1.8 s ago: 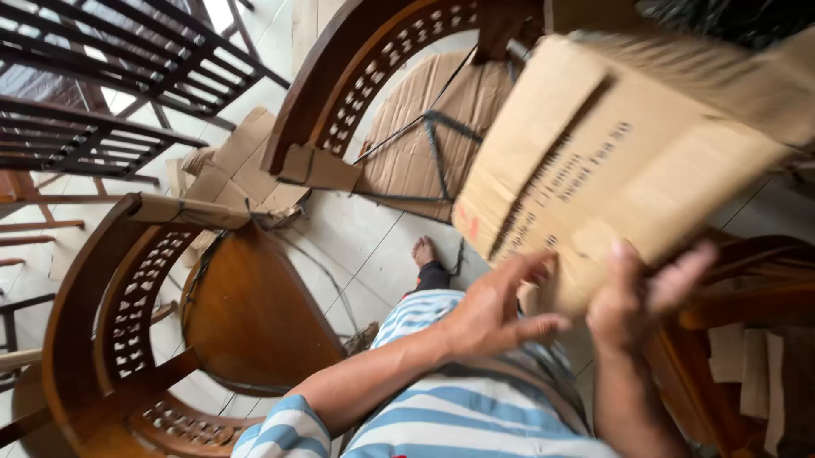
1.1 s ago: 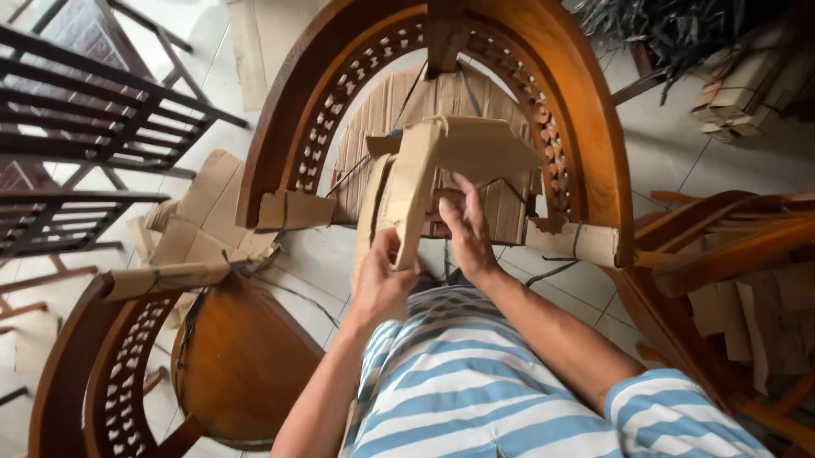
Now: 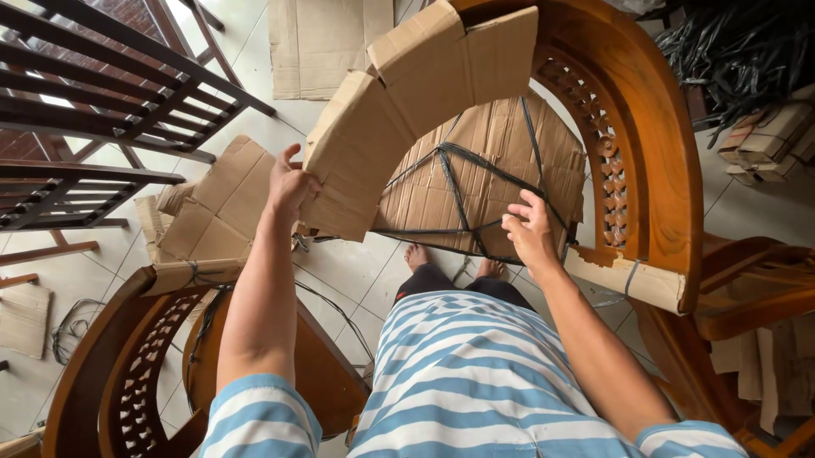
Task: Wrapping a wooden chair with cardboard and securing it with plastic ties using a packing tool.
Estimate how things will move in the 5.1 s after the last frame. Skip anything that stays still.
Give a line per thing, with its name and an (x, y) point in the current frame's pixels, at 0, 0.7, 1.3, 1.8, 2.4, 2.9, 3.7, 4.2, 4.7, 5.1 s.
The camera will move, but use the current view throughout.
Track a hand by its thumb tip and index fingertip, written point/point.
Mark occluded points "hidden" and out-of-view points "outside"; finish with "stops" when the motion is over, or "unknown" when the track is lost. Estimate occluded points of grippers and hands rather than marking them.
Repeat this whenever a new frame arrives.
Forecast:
folded cardboard strip: (388, 114) (398, 108) (387, 102) (401, 95) (401, 110) stops
curved wooden chair with cardboard-covered seat: (490, 146) (490, 146) (490, 146) (512, 150) (533, 144) (574, 122) (558, 106) (552, 113) (553, 114) (533, 141)
bundle of black plastic ties: (739, 57) (739, 57) (739, 57) (739, 57) (739, 57) (739, 57) (710, 55) (708, 52) (730, 46) outside
left hand: (320, 191)/(296, 147) (309, 169)/(315, 143) (328, 189)/(311, 197) (361, 133)/(333, 103) (557, 100)/(532, 83) (674, 92)/(643, 81) (658, 88)/(629, 81) (664, 84)/(637, 80) (685, 72)/(658, 68) (672, 87)/(633, 80)
right hand: (506, 219)/(525, 192) (438, 194)/(449, 163) (446, 99)/(473, 58) (488, 150)/(489, 130) (711, 135)/(724, 113) (801, 59)/outside (745, 19)/(738, 23) (752, 30)/(751, 31) (779, 29)/(780, 15) outside

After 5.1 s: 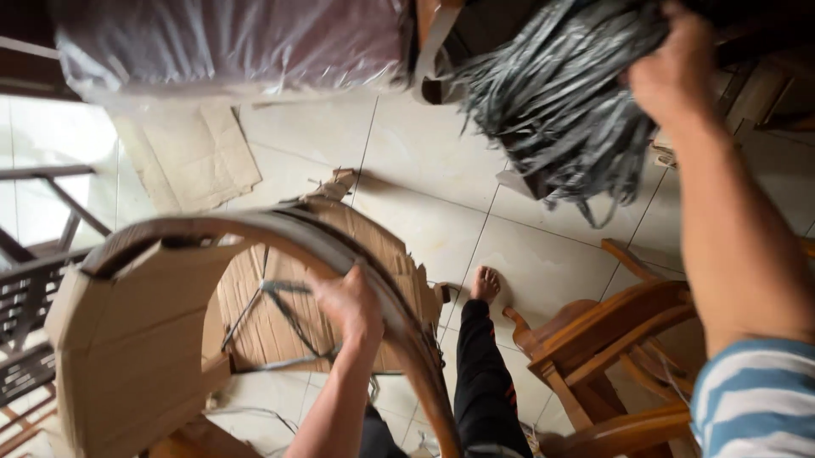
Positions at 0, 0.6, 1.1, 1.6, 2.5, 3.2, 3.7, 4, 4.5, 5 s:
bundle of black plastic ties: (579, 95) outside outside outside (326, 271) (325, 259) stops
single black plastic tie: hidden hidden hidden hidden hidden (337, 349) (307, 376) (251, 425) outside outside
left hand: (356, 271)/(319, 265) outside outside outside (242, 283)/(245, 280) (259, 311)/(235, 282) (279, 417)/(274, 379) (242, 419)/(242, 424) (140, 390)/(140, 397) outside
right hand: (627, 53)/(624, 20) outside outside outside (379, 272)/(382, 258) (365, 360)/(356, 340) (310, 407)/(315, 404) (260, 446)/(268, 445) outside outside

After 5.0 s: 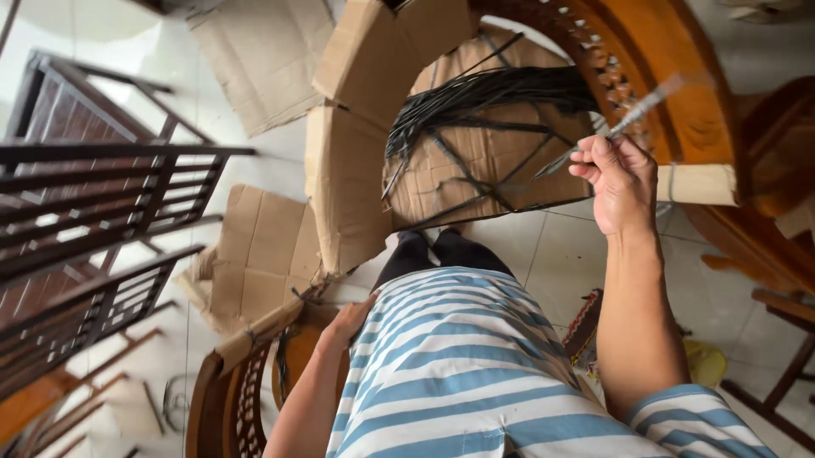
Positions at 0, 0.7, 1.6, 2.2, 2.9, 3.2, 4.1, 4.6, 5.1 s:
single black plastic tie: (618, 130) (445, 210) (398, 212) (363, 213) (300, 214) (288, 203) (304, 209) (316, 215) (316, 207)
left hand: (382, 291)/(377, 321) (342, 334)/(350, 348) (367, 211)/(371, 209) (253, 233)/(256, 242) (320, 231)/(323, 234) (300, 201)/(310, 228) (303, 201)/(315, 226) (301, 207)/(310, 216) (314, 199)/(322, 215)
right hand: (599, 140)/(587, 141) (445, 214)/(445, 222) (391, 211)/(398, 220) (425, 216)/(437, 228) (274, 219)/(289, 218) (291, 201)/(289, 194) (320, 213)/(318, 215) (359, 201)/(354, 205) (317, 204)/(318, 176)

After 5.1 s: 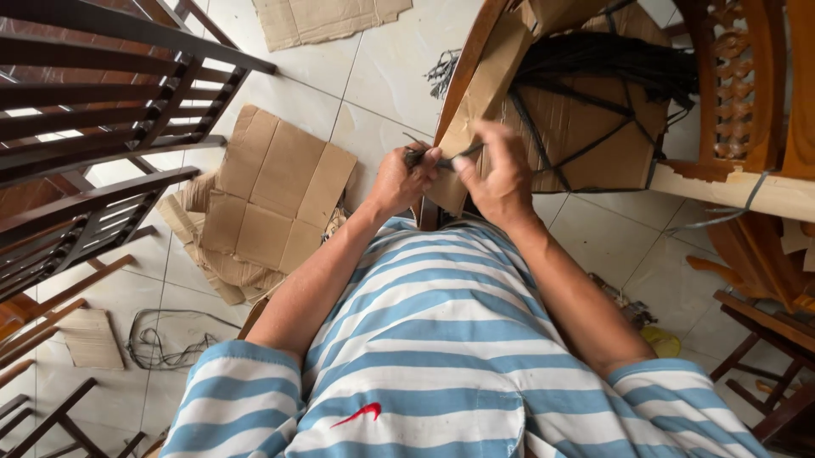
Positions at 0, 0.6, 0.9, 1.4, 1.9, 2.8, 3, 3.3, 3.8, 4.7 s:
folded cardboard strip: (503, 64) (508, 48) (507, 42) (521, 37) (487, 28) (479, 48) stops
single black plastic tie: (448, 160) (448, 162) (452, 162) (437, 171) (422, 174) (395, 170) (394, 175) (395, 187) (401, 185) (425, 186)
left hand: (442, 150)/(440, 169) (439, 151)/(440, 165) (441, 148)/(441, 164) (428, 156)/(420, 182) (405, 160)/(408, 180) (393, 152)/(400, 174) (392, 154)/(399, 172) (381, 152)/(385, 152) (410, 194)/(397, 160) (394, 174)/(393, 192)
right hand: (459, 157)/(472, 125) (529, 25)/(525, 25) (523, 8)/outside (573, 36)/(612, 3) (488, 20)/outside (403, 170)/(401, 157) (401, 184)/(399, 169) (405, 189)/(413, 195) (400, 177)/(408, 186) (457, 195)/(462, 204)

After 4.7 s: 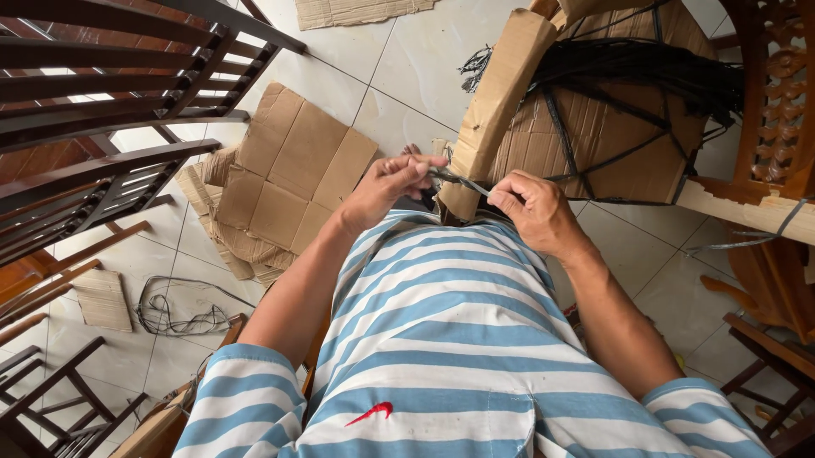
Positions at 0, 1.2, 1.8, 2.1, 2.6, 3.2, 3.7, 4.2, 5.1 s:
single black plastic tie: (458, 179) (476, 153) (470, 153) (465, 148) (476, 159) (462, 151) (466, 157) (469, 154) (463, 159)
left hand: (428, 164)/(425, 182) (477, 161)/(476, 165) (470, 144)/(472, 153) (471, 151)/(472, 159) (476, 153)/(476, 163) (466, 147)/(462, 138) (464, 170)/(456, 134) (464, 168)/(459, 134) (461, 178)/(464, 163)
right hand: (490, 192)/(494, 201) (480, 162)/(477, 136) (492, 164)/(491, 161) (479, 154)/(472, 143) (516, 150)/(519, 156) (473, 164)/(480, 152) (473, 163)/(479, 162) (476, 158)/(476, 153) (471, 161)/(466, 164)

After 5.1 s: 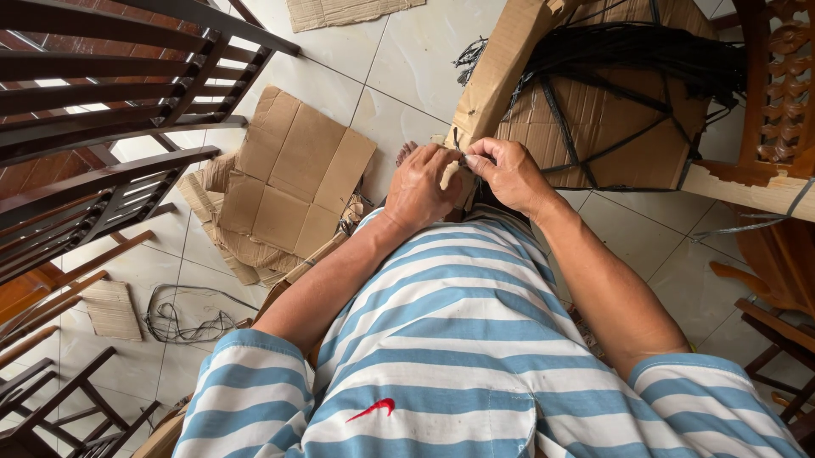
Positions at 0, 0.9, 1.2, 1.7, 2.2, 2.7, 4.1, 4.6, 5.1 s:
folded cardboard strip: (522, 32) (522, 32) (521, 27) (499, 47) (507, 28) (510, 23) (497, 25) (526, 11) (521, 7)
left hand: (457, 174)/(460, 160) (437, 160)/(440, 134) (526, 91)/(493, 27) (528, 61)/(488, 7) (526, 55)/(493, 22) outside outside outside (478, 234)/(511, 231)
right hand: (467, 157)/(462, 160) (545, 142)/(548, 128) (672, 24)/(677, 16) outside outside outside (655, 154)/(655, 150) (615, 276)/(604, 260) (660, 333)/(630, 339)

